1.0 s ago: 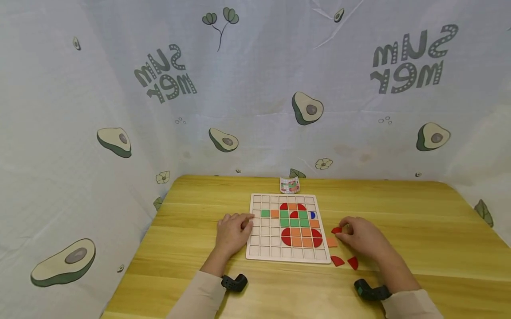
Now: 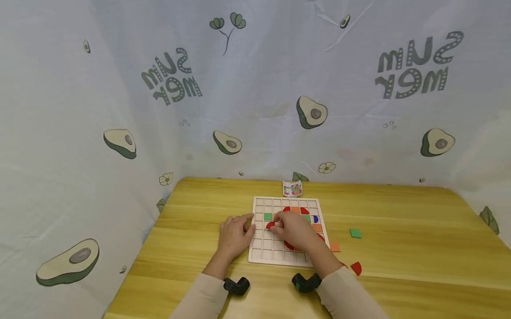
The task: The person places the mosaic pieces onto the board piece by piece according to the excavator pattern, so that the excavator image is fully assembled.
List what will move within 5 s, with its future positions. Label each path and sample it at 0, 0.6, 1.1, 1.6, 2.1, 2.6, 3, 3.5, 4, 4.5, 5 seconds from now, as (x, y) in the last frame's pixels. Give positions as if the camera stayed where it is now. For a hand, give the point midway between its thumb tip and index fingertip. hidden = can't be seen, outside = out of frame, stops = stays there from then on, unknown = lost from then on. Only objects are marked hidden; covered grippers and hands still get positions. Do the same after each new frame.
red quarter-circle piece: (271, 225) (258, 216) stops
green square piece: (355, 233) (355, 233) (355, 233) (356, 233) (356, 233) (355, 233) (345, 230) (317, 228) (291, 231) (280, 235) (264, 230)
right hand: (282, 229) (269, 219) (282, 221) (324, 227) (366, 234) (370, 237) (359, 236) (328, 234) (304, 237) (291, 239) (275, 232)

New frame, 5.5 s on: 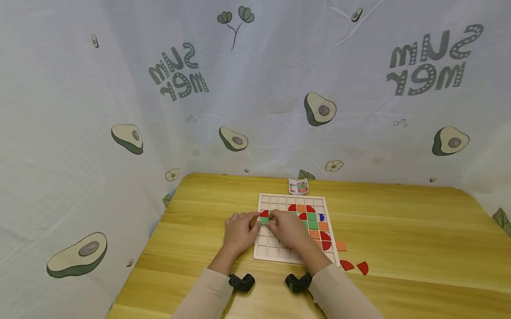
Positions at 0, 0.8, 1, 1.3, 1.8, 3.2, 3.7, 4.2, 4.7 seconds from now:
right hand: (276, 224) (275, 224) (276, 225) (277, 226) (305, 228) (363, 266) (356, 271) (353, 265) (352, 251)

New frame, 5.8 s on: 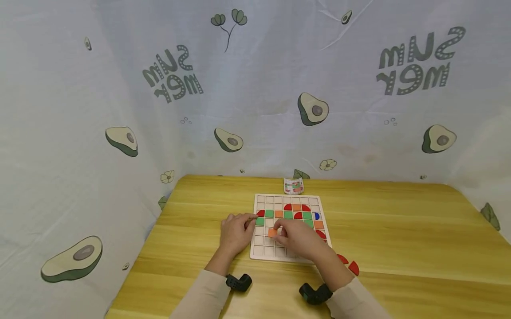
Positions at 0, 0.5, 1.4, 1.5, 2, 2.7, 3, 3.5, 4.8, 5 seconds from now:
orange square piece: (272, 233) (259, 230) stops
red quarter-circle piece: (343, 259) (343, 259) (341, 259) (341, 259) (341, 259) (345, 247) stops
right hand: (283, 238) (269, 232) (302, 237) (312, 240) (348, 262) (352, 254) stops

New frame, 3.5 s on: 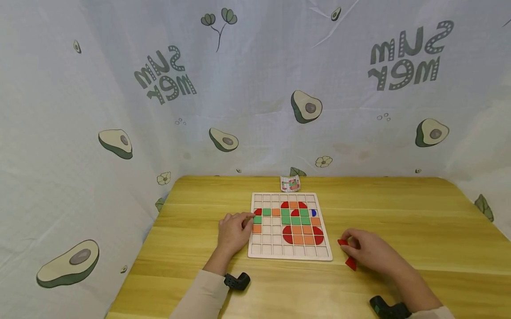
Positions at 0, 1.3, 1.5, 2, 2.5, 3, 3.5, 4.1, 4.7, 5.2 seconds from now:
red quarter-circle piece: (343, 242) (343, 241) (343, 241) (342, 240) (343, 240) (321, 237) (266, 239) (257, 236) stops
right hand: (351, 249) (352, 247) (352, 248) (351, 248) (352, 247) (329, 245) (275, 245) (266, 240) (313, 243) (357, 263)

